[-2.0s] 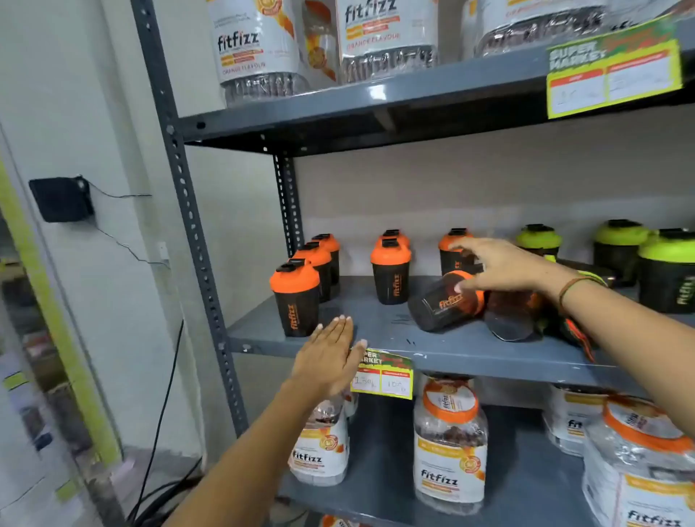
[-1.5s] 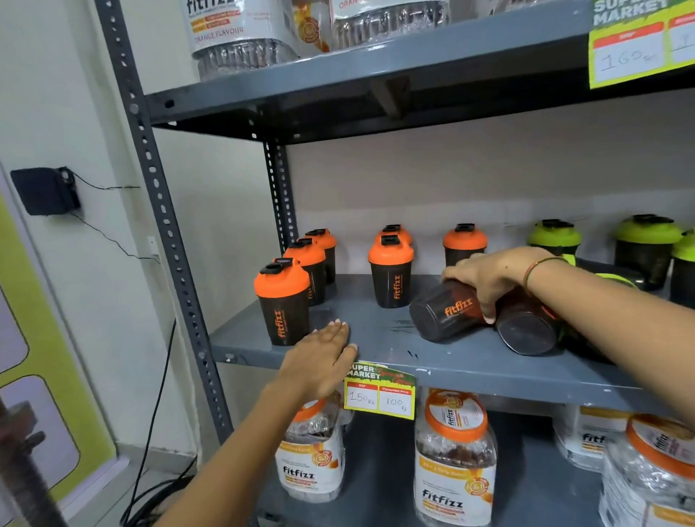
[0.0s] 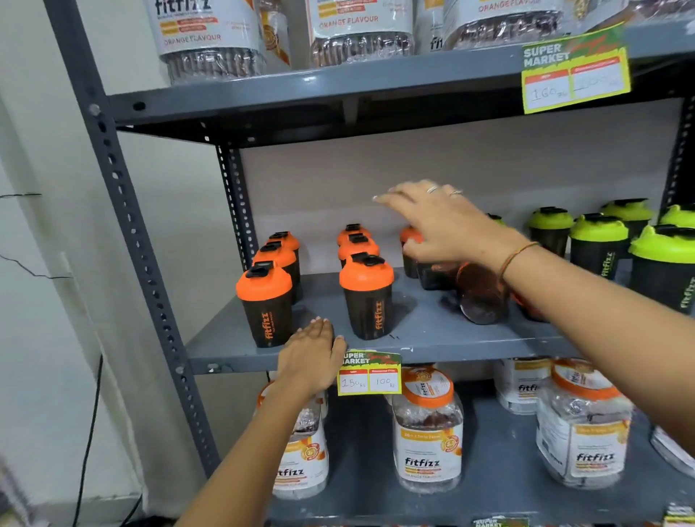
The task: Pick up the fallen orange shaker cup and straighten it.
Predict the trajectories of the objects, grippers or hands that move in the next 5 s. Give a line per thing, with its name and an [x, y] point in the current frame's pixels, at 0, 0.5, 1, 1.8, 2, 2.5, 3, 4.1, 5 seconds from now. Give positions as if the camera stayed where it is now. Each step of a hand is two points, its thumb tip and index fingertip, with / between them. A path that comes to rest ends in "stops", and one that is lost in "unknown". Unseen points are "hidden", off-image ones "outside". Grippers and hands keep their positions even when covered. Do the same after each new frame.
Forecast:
orange-lidded black shaker cup: [482, 293] [486, 289] [473, 300] [454, 288] stops
orange-lidded black shaker cup: [437, 277] [437, 277] [437, 277] [437, 277] [437, 277] [437, 277] [460, 255] [419, 263] [413, 255]
green-lidded black shaker cup: [529, 304] [529, 304] [529, 304] [529, 304] [529, 304] [529, 304] [529, 304] [529, 304] [539, 286]
right hand: [409, 241]/[380, 196] [452, 261]/[491, 264] [438, 298]/[455, 267] [430, 294]/[476, 253] [424, 297]/[478, 252] [500, 212]/[515, 193] [474, 288]/[451, 248] [430, 250]/[398, 244] [497, 268]/[545, 268]

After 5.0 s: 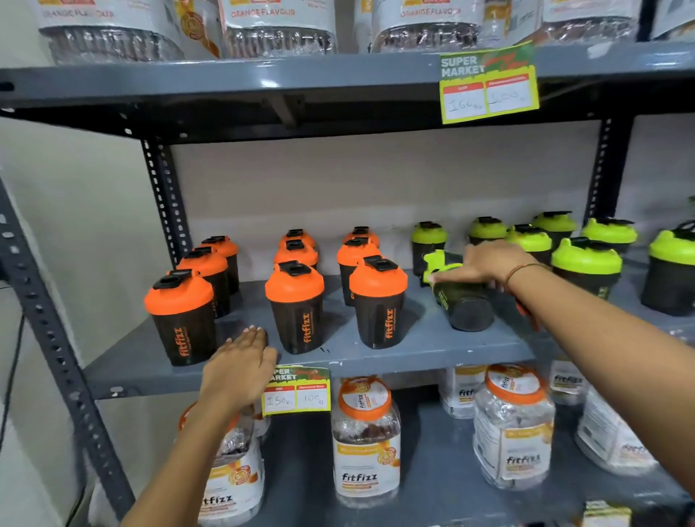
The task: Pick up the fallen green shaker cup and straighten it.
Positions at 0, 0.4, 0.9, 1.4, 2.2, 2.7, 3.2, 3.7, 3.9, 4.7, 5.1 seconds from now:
green-lidded black shaker cup: [449, 267] [449, 267] [449, 267] [449, 267] [457, 248] [441, 240] [438, 251] [423, 276] [422, 278] [431, 266] [433, 263]
right hand: [427, 277]/[475, 277] [436, 291]/[472, 273] [466, 312]/[455, 280] [506, 248]/[485, 224] [446, 259]/[448, 262] [437, 255]/[436, 241] [452, 254]/[450, 260] [446, 222]/[429, 226] [426, 249]/[411, 232] [416, 245]/[423, 236] [415, 242]/[435, 234]

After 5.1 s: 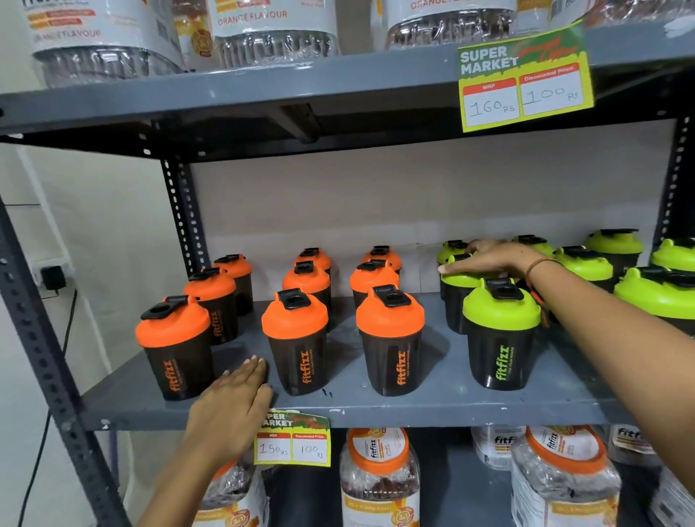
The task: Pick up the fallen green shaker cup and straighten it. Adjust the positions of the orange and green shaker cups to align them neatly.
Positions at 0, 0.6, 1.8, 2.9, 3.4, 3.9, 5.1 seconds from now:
green-lidded black shaker cup: [501, 335] [501, 335] [501, 335] [501, 335] [501, 335] [507, 330] [530, 333]
green-lidded black shaker cup: [463, 291] [465, 293] [466, 285] [481, 285] stops
left hand: [264, 383]/[263, 351] [220, 322]/[225, 289] [381, 292]/[379, 264] [389, 229]/[362, 226] [428, 330]/[359, 284] [432, 366]/[366, 338] [430, 379]/[360, 334]
right hand: [440, 267]/[466, 257] [487, 229]/[498, 223] [466, 282]/[453, 257] [471, 216]/[483, 219] [532, 272]/[538, 271] [492, 361]/[523, 331] [548, 332]/[579, 285]

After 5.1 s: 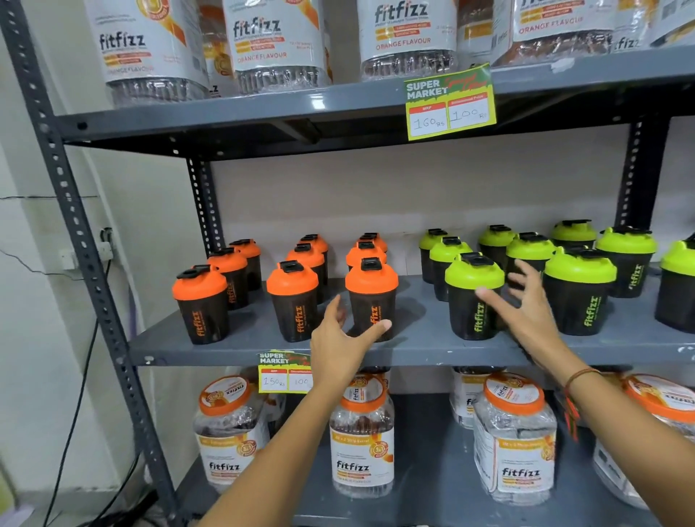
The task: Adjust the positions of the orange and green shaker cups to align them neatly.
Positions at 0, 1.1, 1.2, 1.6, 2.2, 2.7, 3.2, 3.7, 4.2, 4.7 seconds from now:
green-lidded black shaker cup: [475, 296] [452, 299] [452, 299] [452, 299] [452, 299] [452, 299] [474, 297] [472, 296] [469, 296] [463, 286]
left hand: [388, 321]/[342, 294] [222, 329]/[201, 314] [220, 329]/[201, 315] [219, 328]/[201, 315] [217, 328]/[197, 317] [262, 342]/[238, 309] [395, 323]/[350, 285] [393, 328]/[359, 306] [393, 340]/[361, 308] [274, 347]/[283, 338]
right hand: [480, 290]/[515, 259] [279, 327]/[316, 287] [279, 324]/[315, 288] [261, 326]/[307, 300] [267, 328]/[299, 300] [300, 315]/[313, 291] [453, 305]/[524, 274] [447, 322]/[488, 305] [455, 312]/[505, 270] [470, 231]/[485, 204]

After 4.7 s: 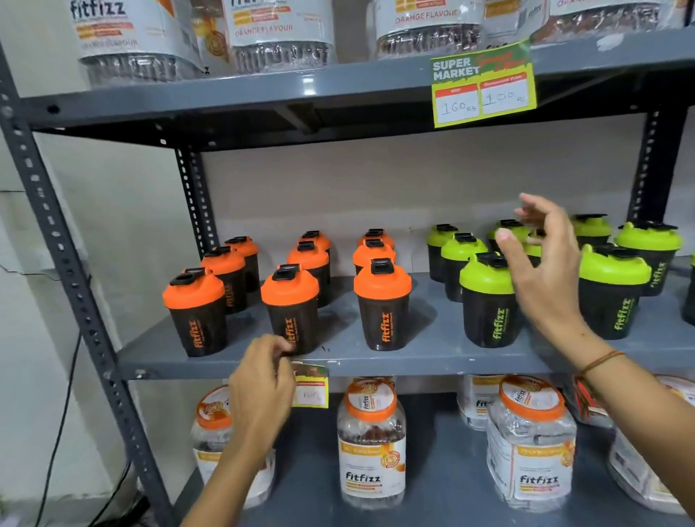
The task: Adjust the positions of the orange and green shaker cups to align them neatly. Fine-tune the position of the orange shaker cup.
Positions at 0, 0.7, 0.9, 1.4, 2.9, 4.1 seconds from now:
left hand: [281, 359]/[291, 349] [270, 339]/[274, 320] [271, 338]/[274, 321] [270, 338]/[275, 319] [271, 339]/[273, 323] [270, 341]/[271, 325]
right hand: [504, 230]/[519, 200] [355, 262]/[366, 241] [359, 267]/[364, 243] [370, 264]/[374, 238] [378, 305]/[367, 267] [278, 310]/[277, 269]

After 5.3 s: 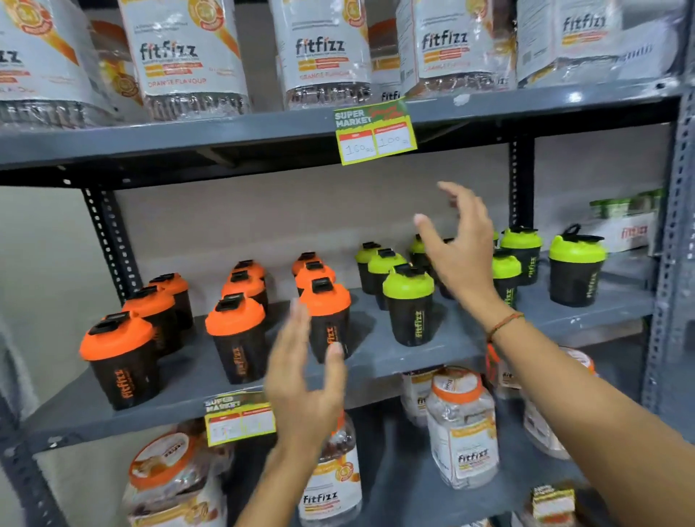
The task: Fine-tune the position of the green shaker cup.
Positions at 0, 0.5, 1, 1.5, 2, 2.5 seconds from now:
green-lidded black shaker cup: [504, 279] [487, 285] [489, 286] [503, 286] [496, 285] [496, 284]
left hand: [333, 343]/[302, 305] [443, 330]/[374, 308] [445, 323]/[398, 318] [467, 318]/[414, 303] [533, 311]/[470, 297] [526, 308]/[479, 301]
right hand: [422, 216]/[440, 188] [484, 307]/[515, 262] [489, 315]/[510, 298] [520, 299]/[526, 264] [563, 299]/[599, 263] [564, 296]/[588, 280]

